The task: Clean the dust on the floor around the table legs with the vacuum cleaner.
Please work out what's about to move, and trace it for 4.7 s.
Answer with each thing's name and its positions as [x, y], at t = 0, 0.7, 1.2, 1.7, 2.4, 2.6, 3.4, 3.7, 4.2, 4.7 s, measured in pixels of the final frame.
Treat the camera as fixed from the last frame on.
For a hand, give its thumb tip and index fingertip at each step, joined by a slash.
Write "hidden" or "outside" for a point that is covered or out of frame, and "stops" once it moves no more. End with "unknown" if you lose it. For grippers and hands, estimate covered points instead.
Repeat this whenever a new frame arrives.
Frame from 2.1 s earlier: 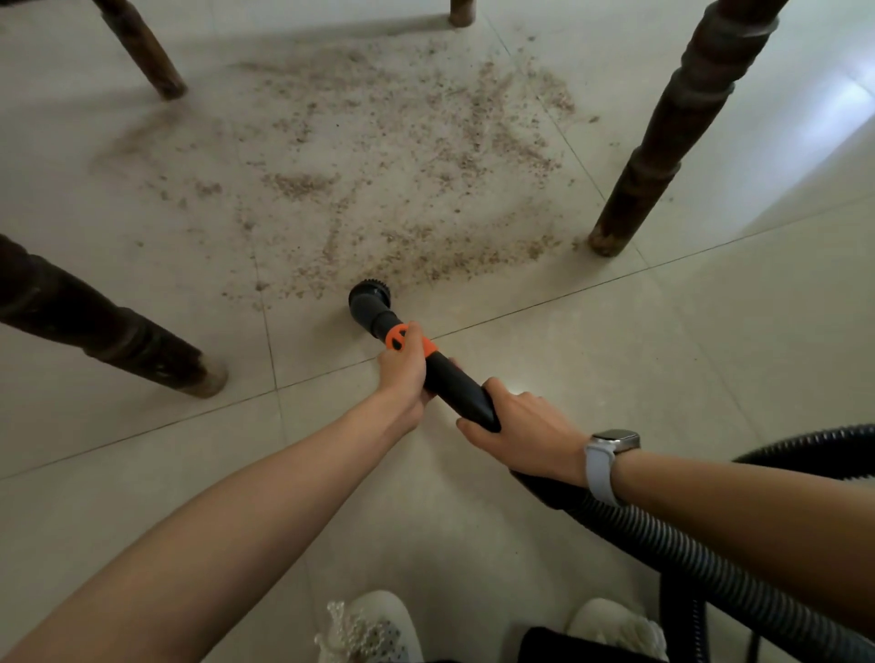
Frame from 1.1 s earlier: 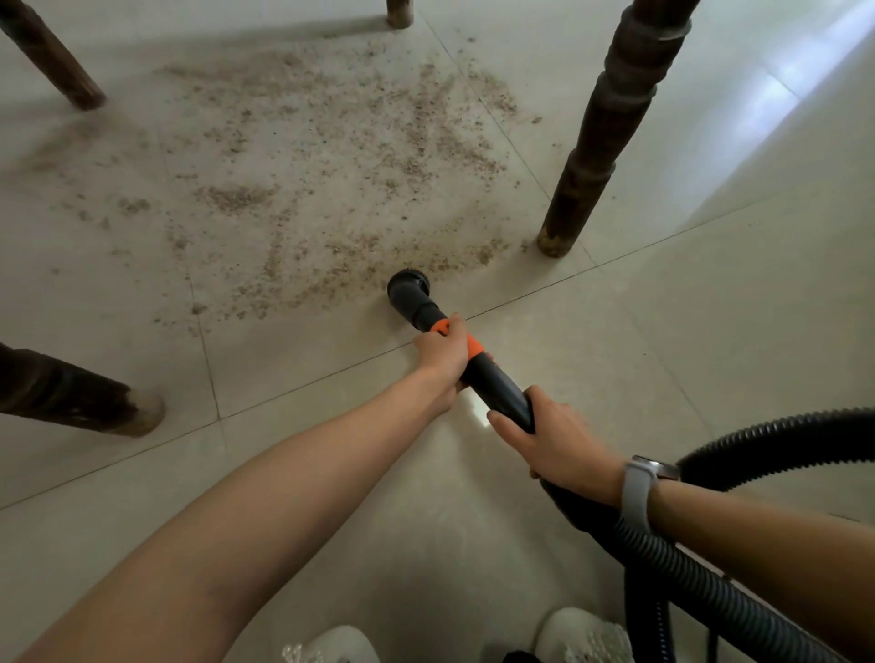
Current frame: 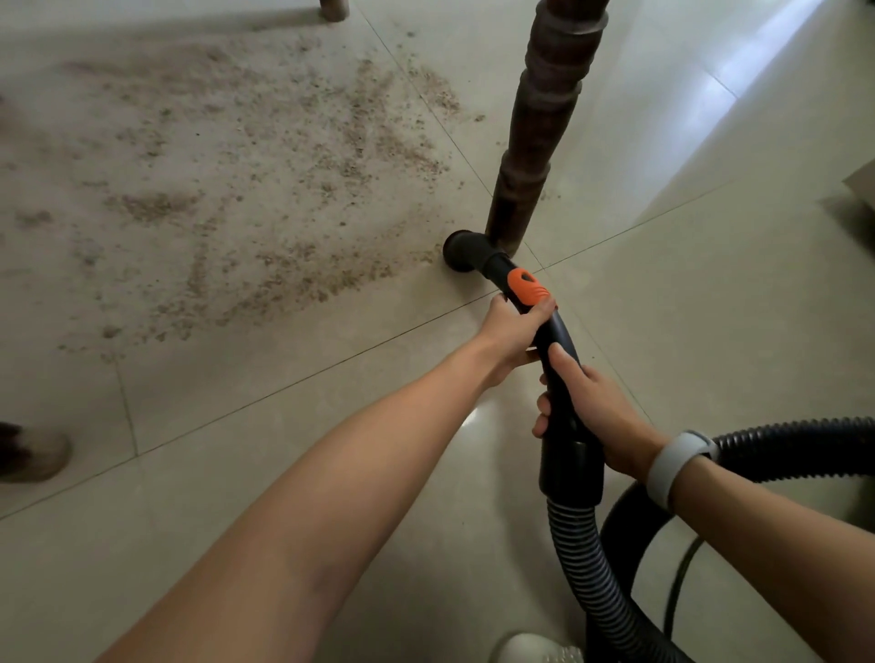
black and orange vacuum wand with hose: [550, 328] [471, 362] [376, 383] [473, 338] [378, 365] [335, 380] [124, 407] [93, 396] [157, 384] [217, 366]
left hand: [551, 302]/[524, 297] [461, 333]/[451, 333] [349, 353]/[358, 353] [455, 310]/[457, 313] [356, 337]/[353, 340] [307, 352]/[305, 352] [81, 393]/[103, 390] [52, 384]/[77, 379] [124, 369]/[142, 360] [185, 349]/[202, 344]
right hand: [542, 347]/[536, 383] [461, 388]/[471, 418] [362, 412]/[389, 432] [458, 364]/[477, 391] [362, 397]/[381, 423] [315, 412]/[336, 435] [93, 445]/[143, 443] [62, 434]/[110, 426] [133, 419]/[172, 422] [193, 399]/[234, 403]

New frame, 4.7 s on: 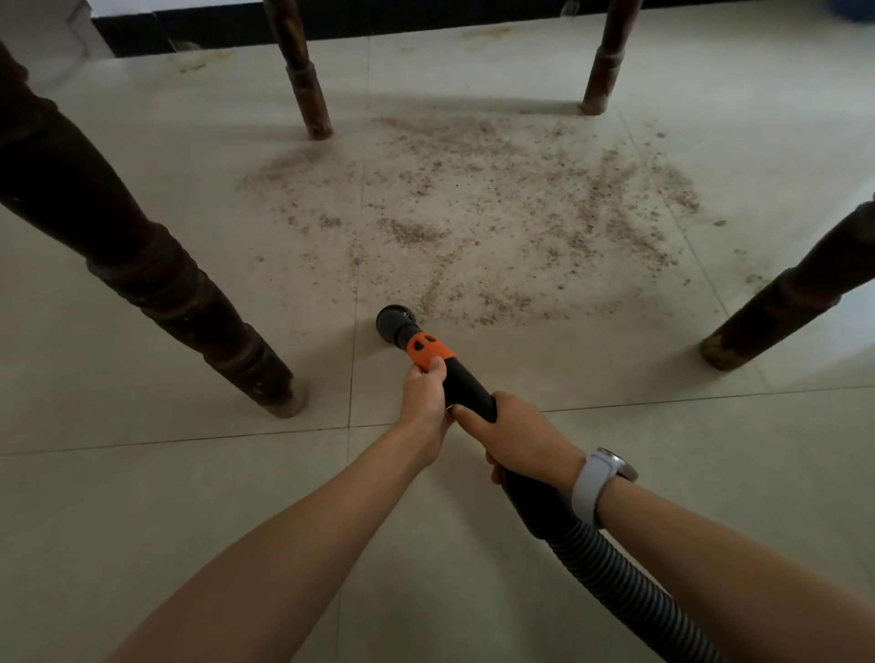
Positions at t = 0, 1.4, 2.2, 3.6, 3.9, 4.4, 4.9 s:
black and orange vacuum wand with hose: [459, 381] [684, 406] [773, 394] [559, 383] [509, 377] [433, 374] [370, 376]
left hand: [435, 358]/[439, 357] [660, 374]/[647, 373] [752, 375]/[743, 372] [549, 336]/[549, 354] [497, 333]/[495, 353] [416, 334]/[418, 351] [343, 342]/[342, 362]
right hand: [450, 405]/[471, 420] [677, 429]/[698, 456] [756, 402]/[753, 436] [556, 406]/[565, 431] [504, 399]/[519, 424] [427, 396]/[449, 413] [362, 395]/[385, 415]

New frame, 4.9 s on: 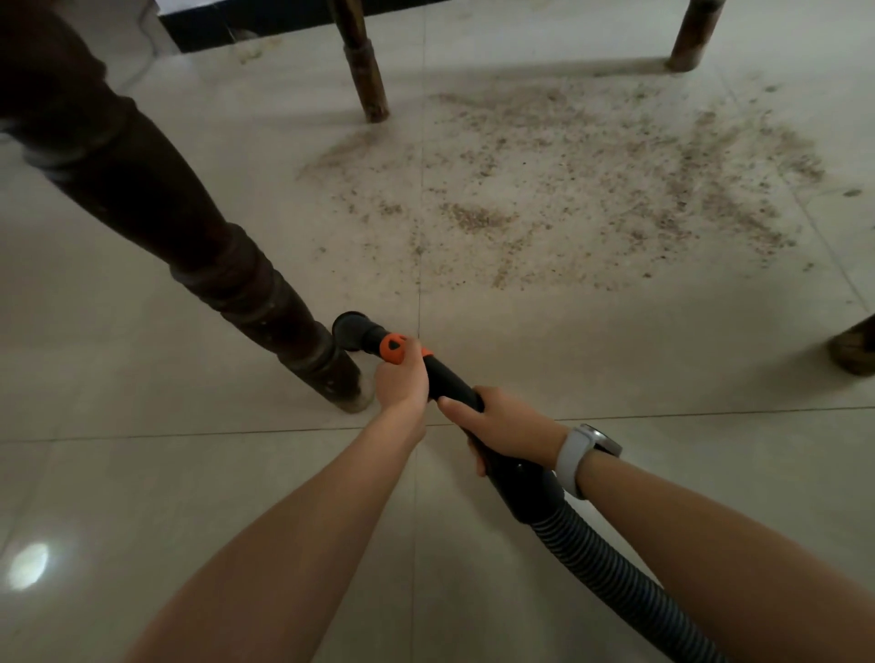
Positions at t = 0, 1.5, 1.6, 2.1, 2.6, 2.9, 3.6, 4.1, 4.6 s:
black and orange vacuum wand with hose: [443, 377] [474, 384] [475, 384] [683, 435] outside outside [868, 533] outside outside
left hand: [413, 341]/[410, 361] [449, 349]/[450, 363] [451, 344]/[450, 360] [660, 379]/[659, 397] outside [867, 422]/[817, 427] [858, 467]/[836, 469] [825, 534]/[780, 477] [767, 541]/[753, 492]
right hand: [436, 400]/[461, 422] [471, 410]/[498, 433] [472, 412]/[496, 427] [682, 472]/[709, 497] outside outside [860, 549]/outside outside outside

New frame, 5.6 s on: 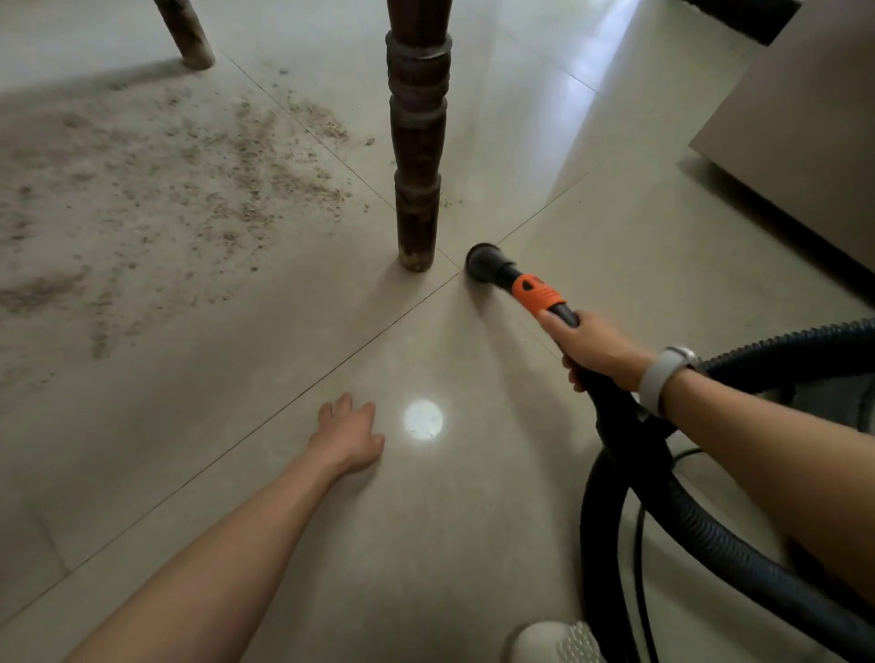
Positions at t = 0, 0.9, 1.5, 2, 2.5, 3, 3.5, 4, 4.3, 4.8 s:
black and orange vacuum wand with hose: [563, 316] [557, 447] [436, 377] [250, 388] outside outside outside outside [66, 444] [60, 428]
left hand: [378, 429]/[368, 398] [395, 423]/[383, 397] [306, 439]/[288, 438] [188, 415]/[214, 418] outside outside outside outside [5, 429]/[24, 457] outside/[12, 436]
right hand: [538, 312]/[552, 336] [528, 448]/[552, 471] [409, 382]/[436, 403] [219, 408]/[261, 413] [53, 528]/[73, 491] outside/[2, 512] [41, 545]/[49, 493] [45, 530]/[59, 480] [142, 503]/[144, 457] [126, 494]/[136, 447]

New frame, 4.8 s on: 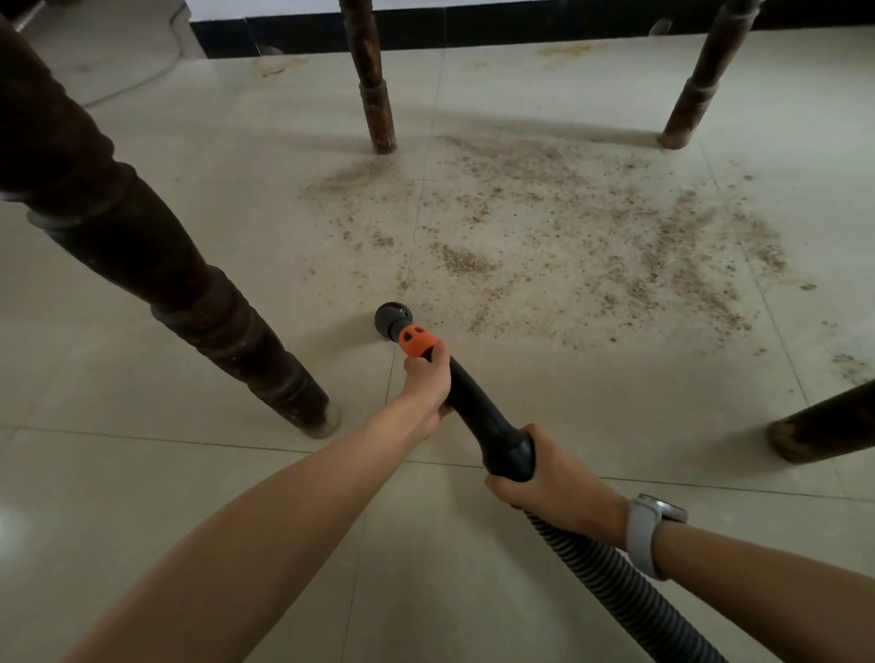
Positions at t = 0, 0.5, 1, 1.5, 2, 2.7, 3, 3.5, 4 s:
black and orange vacuum wand with hose: [462, 388] [469, 414] [495, 422] [486, 383] [480, 372] [517, 393] [493, 368] [557, 417] [530, 381]
left hand: [441, 344]/[422, 360] [448, 377]/[426, 390] [482, 389]/[474, 401] [470, 342]/[447, 355] [472, 333]/[449, 342] [509, 350]/[486, 357] [488, 325]/[469, 332] [547, 370]/[509, 369] [528, 340]/[498, 344]
right hand: [482, 478]/[500, 446] [505, 508]/[518, 477] [510, 489]/[525, 484] [485, 432]/[504, 432] [480, 417]/[502, 423] [514, 446]/[541, 456] [489, 410]/[512, 418] [554, 474]/[581, 486] [529, 430]/[551, 440]

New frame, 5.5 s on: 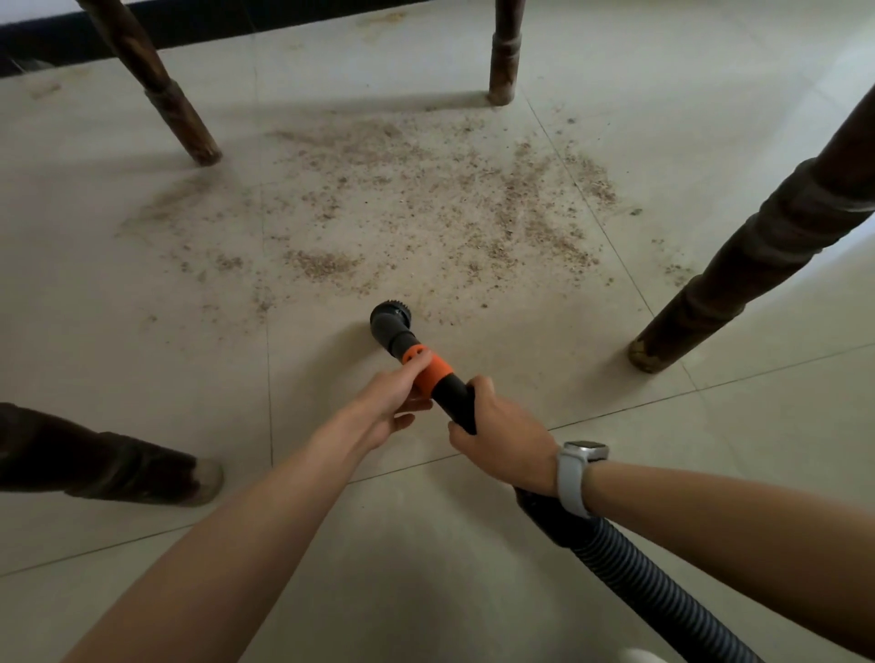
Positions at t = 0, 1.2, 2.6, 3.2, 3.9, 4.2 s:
black and orange vacuum wand with hose: [453, 394] [520, 401] [507, 386] [505, 369] [592, 487] [693, 472]
left hand: [431, 348]/[431, 372] [439, 389]/[414, 388] [424, 483]/[410, 415] [424, 484]/[410, 412] [440, 490]/[424, 423] [448, 493]/[434, 422]
right hand: [450, 418]/[462, 394] [492, 394]/[518, 385] [479, 379]/[505, 372] [477, 362]/[501, 359] [495, 399]/[499, 372] [608, 388]/[620, 387]

